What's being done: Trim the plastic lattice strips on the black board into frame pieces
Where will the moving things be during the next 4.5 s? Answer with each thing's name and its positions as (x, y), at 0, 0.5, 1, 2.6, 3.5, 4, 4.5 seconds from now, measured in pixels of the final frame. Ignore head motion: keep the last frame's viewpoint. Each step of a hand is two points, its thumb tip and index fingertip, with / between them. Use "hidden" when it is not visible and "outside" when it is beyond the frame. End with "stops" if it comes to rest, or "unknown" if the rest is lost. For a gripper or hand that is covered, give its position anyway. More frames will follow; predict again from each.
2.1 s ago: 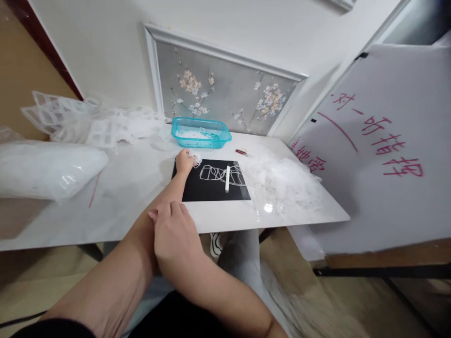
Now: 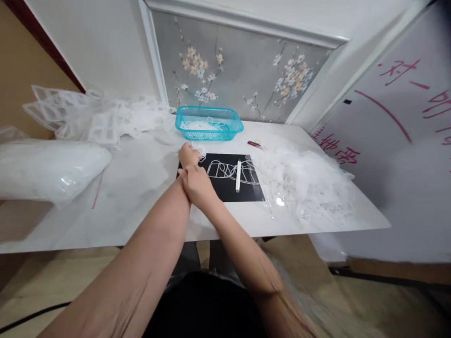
bunch of white plastic frames: (197, 153) (197, 153) (223, 136) (219, 125) (221, 133) (209, 142) (196, 144)
left hand: (195, 153)/(194, 147) (202, 147)/(198, 144) (221, 125)/(229, 123) (211, 117)/(236, 95) (210, 133)/(216, 135) (215, 126)/(201, 131) (206, 122)/(207, 118)

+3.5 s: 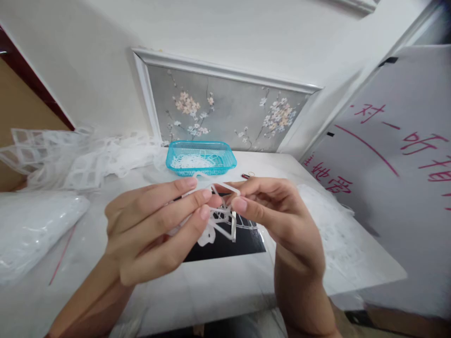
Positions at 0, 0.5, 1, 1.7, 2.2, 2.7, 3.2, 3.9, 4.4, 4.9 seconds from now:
bunch of white plastic frames: (210, 218) (196, 223) (178, 240) (184, 235) (192, 225) (205, 238) (192, 225) (170, 250) (175, 253) (188, 250)
left hand: (198, 205)/(204, 221) (204, 195)/(187, 206) (188, 224)/(195, 190) (192, 216)/(197, 195) (205, 200)/(207, 188) unknown
right hand: (228, 202)/(231, 204) (213, 196)/(210, 186) (184, 229)/(209, 227) (182, 260)/(195, 242) (215, 215)/(207, 218) (240, 182)/(231, 184) (239, 177)/(227, 170) (227, 199)/(237, 193) (230, 199)/(241, 196) (224, 211)/(231, 207)

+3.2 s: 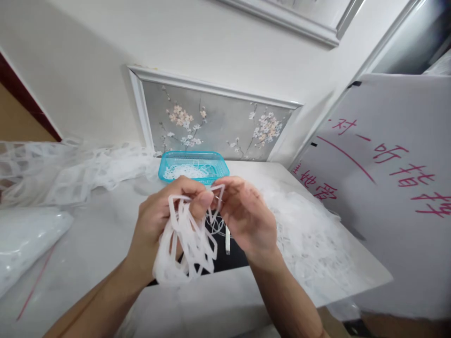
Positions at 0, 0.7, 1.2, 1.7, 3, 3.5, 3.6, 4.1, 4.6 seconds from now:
bunch of white plastic frames: (185, 239) (164, 267) (168, 270) (182, 266) (158, 246) (162, 240) (163, 239) (178, 223) (193, 204)
left hand: (213, 198)/(209, 205) (203, 219)/(204, 219) (209, 221)/(213, 222) (201, 209)/(206, 201) unknown
right hand: (230, 191)/(219, 184) (219, 213)/(228, 207) (222, 212)/(232, 210) (216, 224)/(222, 221) (222, 219)/(226, 209) (222, 207)/(224, 208) (223, 203)/(224, 207) (221, 195)/(227, 179) (181, 224)/(202, 173)

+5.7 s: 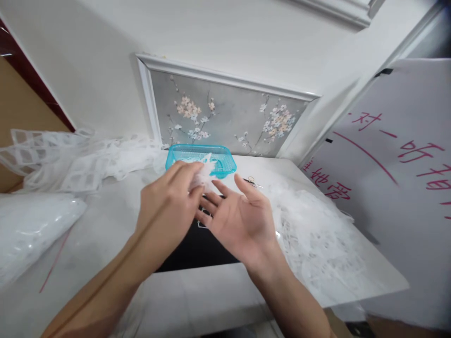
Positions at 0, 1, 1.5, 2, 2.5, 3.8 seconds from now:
bunch of white plastic frames: (204, 176) (235, 205) (240, 207) (244, 205) (239, 201) (235, 199)
left hand: (198, 183)/(207, 171) (219, 228)/(213, 179) (217, 223)/(204, 183) (221, 231)/(210, 200) (229, 236)/(217, 203) (229, 209)/(215, 192)
right hand: (234, 174)/(221, 174) (240, 217)/(243, 157) (244, 221)/(253, 153) (245, 194)/(233, 160) (245, 200)/(243, 160) (235, 204)/(240, 158)

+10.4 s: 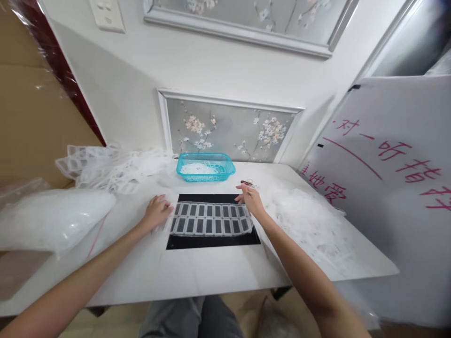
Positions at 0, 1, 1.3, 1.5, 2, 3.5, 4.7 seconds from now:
white craft knife: hidden (248, 198) (248, 199) (247, 199) (245, 209) (249, 201) hidden
long plastic lattice strip: (210, 219) (190, 215) stops
left hand: (175, 208)/(168, 206) (228, 223)/(233, 216) (228, 223)/(233, 217) (228, 223)/(233, 217) (228, 223)/(234, 216) stops
right hand: (243, 185)/(236, 189) (236, 209)/(238, 210) (236, 209)/(238, 210) (236, 209)/(237, 212) stops

